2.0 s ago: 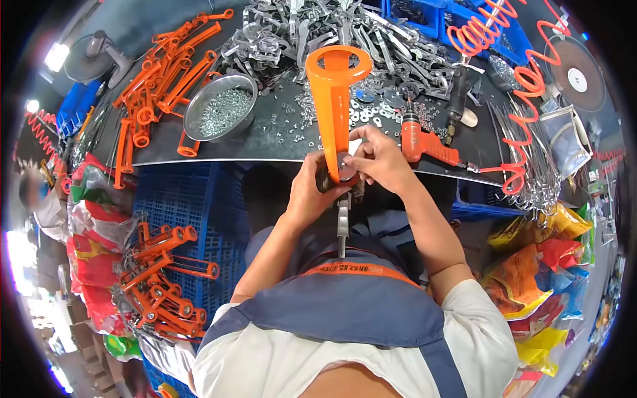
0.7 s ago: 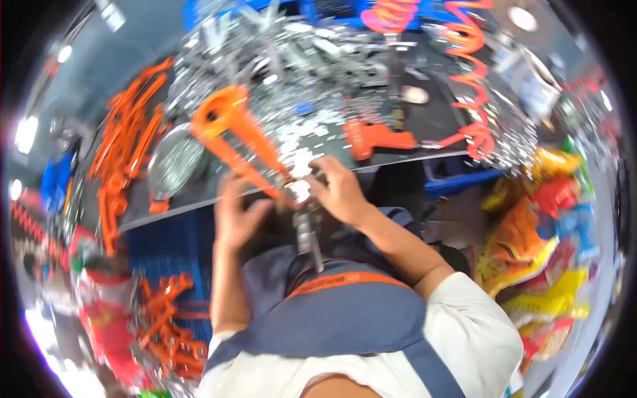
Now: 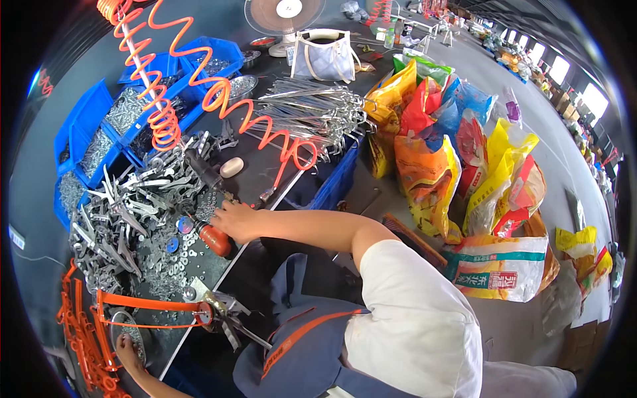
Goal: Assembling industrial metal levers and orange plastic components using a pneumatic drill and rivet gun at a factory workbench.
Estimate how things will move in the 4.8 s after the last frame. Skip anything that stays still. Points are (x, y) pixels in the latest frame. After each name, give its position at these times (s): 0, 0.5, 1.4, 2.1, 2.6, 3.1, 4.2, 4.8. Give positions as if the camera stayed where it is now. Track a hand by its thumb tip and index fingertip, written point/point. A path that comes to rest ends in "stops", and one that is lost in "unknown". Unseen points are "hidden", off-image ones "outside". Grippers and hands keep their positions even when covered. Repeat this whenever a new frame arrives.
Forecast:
orange caulking gun frame: (149, 310) (149, 310) (149, 310) (149, 310) (149, 310) (173, 292) (155, 295) (156, 293)
orange pneumatic drill: (214, 238) (213, 204) (257, 272) (261, 278) (262, 258) (228, 255) (185, 285) (182, 284)
left hand: (127, 336)/(130, 338) (114, 338)/(117, 333) (214, 340)/(214, 329) (214, 339)/(228, 342) (216, 334)/(222, 331) (229, 313)/(222, 311) stops
right hand: (233, 232)/(219, 220) (216, 226)/(207, 218) (256, 309)/(237, 302) (261, 311)/(249, 311) (259, 294)/(245, 291) (222, 288)/(215, 284) (193, 302)/(197, 297) (189, 303)/(192, 298)

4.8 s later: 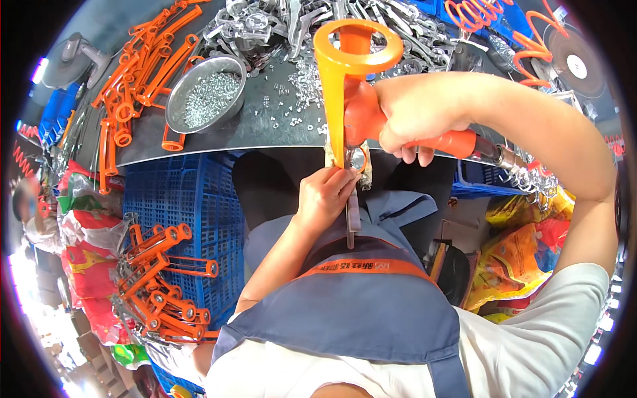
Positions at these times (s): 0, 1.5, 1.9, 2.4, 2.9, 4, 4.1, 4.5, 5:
orange caulking gun frame: (342, 90) (370, 103) (390, 116) (372, 109) (397, 115) (356, 99) (337, 94) (317, 114) (292, 177)
orange pneumatic drill: (368, 115) (385, 128) (396, 145) (390, 149) (400, 135) (423, 128) (434, 137) (459, 165) (452, 166)
left hand: (356, 178)/(352, 175) (352, 183)/(351, 178) (354, 184)/(355, 178) (352, 182)/(353, 175) (356, 185)/(356, 179) (356, 181)/(355, 174) (354, 181)/(354, 173) (349, 186)/(348, 179) (334, 196)/(348, 181)
right hand: (388, 149)/(384, 145) (415, 147)/(398, 144) (422, 150)/(393, 142) (418, 152)/(412, 154) (415, 146)/(383, 146) (442, 169)/(428, 152) (445, 176)/(433, 160) (454, 199)/(434, 170) (448, 192)/(432, 174)

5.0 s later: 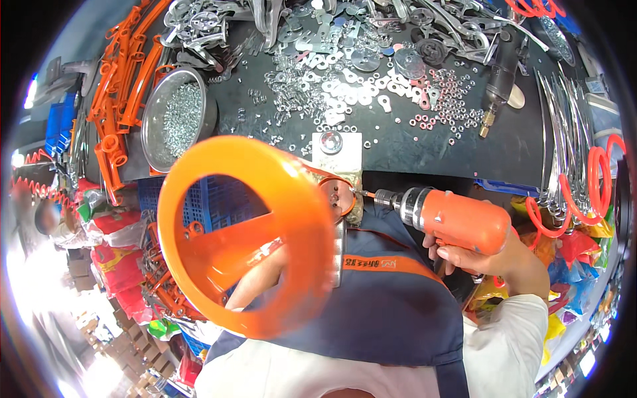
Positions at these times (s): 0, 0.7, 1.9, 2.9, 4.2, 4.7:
orange caulking gun frame: (267, 227) (265, 237) (349, 169) (300, 183) stops
orange pneumatic drill: (458, 221) (451, 220) (379, 204) (450, 256) (405, 284) (434, 277)
left hand: (326, 219)/(338, 209) (338, 217)/(343, 209) (346, 209)/(347, 206) (286, 213)/(303, 208) (299, 230)/(320, 235) (291, 221)/(306, 208)
right hand: (443, 255)/(430, 228) (431, 256)/(418, 228) (388, 226)/(392, 217) (427, 292)/(418, 252) (389, 304)/(380, 289) (408, 296)/(399, 277)

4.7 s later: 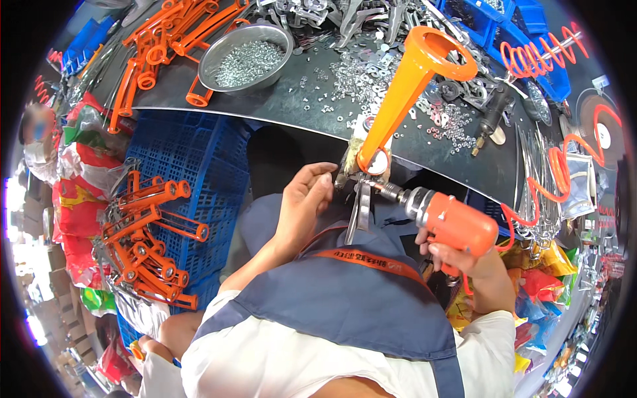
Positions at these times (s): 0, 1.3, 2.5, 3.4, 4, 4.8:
orange pneumatic drill: (456, 224) (441, 222) (442, 224) (444, 222) (439, 224) (437, 229)
left hand: (326, 173)/(337, 170) (326, 178)/(342, 193) (334, 178)/(346, 190) (318, 166)/(330, 181) (327, 169)/(334, 188) (318, 166)/(341, 184)
right hand: (432, 247)/(424, 230) (419, 252)/(405, 225) (421, 255)/(406, 227) (420, 247)/(410, 222) (416, 251)/(405, 226) (412, 252)/(404, 233)

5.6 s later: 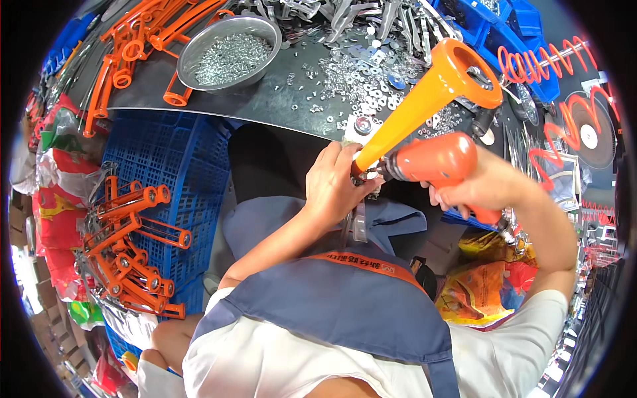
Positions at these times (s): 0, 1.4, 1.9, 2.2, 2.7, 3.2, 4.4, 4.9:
orange caulking gun frame: (418, 107) (400, 107) (400, 97) (398, 94) (406, 101) (395, 100) (355, 124) (378, 114)
orange pneumatic drill: (435, 161) (490, 183) stops
round metal plunger disc: (362, 125) (362, 125) (362, 125) (362, 125) (362, 125) (362, 125) (362, 125) (378, 122)
left hand: (369, 181)/(364, 146) (383, 168)/(381, 142) (380, 157)/(378, 139) (378, 149)/(383, 132) (382, 152)/(377, 126) (370, 141)/(379, 131) (374, 164)/(369, 151) (371, 163)/(372, 141)
right hand: (439, 200)/(423, 176) (361, 193)/(343, 193) (353, 186)/(335, 195) (353, 182)/(341, 196) (340, 180)/(329, 188) (338, 185)/(321, 184) (373, 140)/(378, 125) (366, 125)/(371, 108)

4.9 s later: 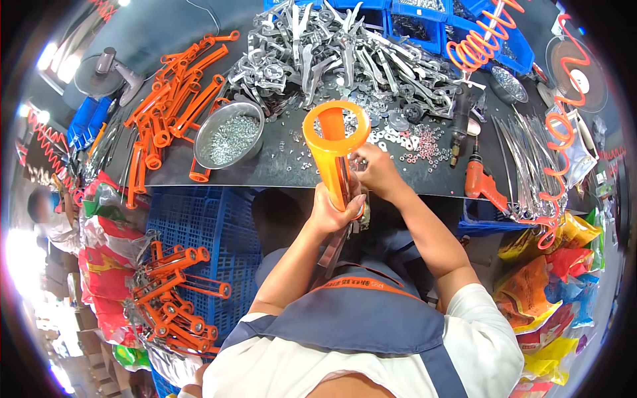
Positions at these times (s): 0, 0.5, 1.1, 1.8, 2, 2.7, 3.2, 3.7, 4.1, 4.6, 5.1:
orange caulking gun frame: (336, 159) (337, 155) (329, 155) (318, 159) (336, 136) (334, 153) (347, 142) (348, 143) (347, 147) (332, 146) (225, 183)
black pneumatic driver: (461, 115) (461, 115) (461, 115) (461, 115) (460, 112) (427, 131) (418, 141) (382, 13) (309, 25) (430, 89) (480, 156)
round metal plunger disc: (356, 163) (350, 154) (341, 151) (317, 151) (340, 121) (342, 149) (357, 130) (361, 132) (352, 136) (339, 141) (178, 174)
left hand: (358, 199)/(353, 181) (362, 193)/(352, 191) (358, 193)/(352, 184) (351, 196)/(346, 182) (354, 191)/(353, 178) (354, 193)/(352, 178) (359, 188)/(357, 173) (361, 189)/(357, 176) (363, 191)/(357, 178) (359, 207)/(353, 193) (246, 183)/(257, 168)
right hand: (350, 168)/(349, 152) (349, 166)/(341, 147) (348, 159)/(337, 143) (416, 154)/(423, 143) (451, 116)/(460, 115) (405, 134)/(414, 119) (397, 140)/(404, 135) outside (286, 49)/(300, 30) (422, 104)/(434, 99) (316, 237)/(316, 181)

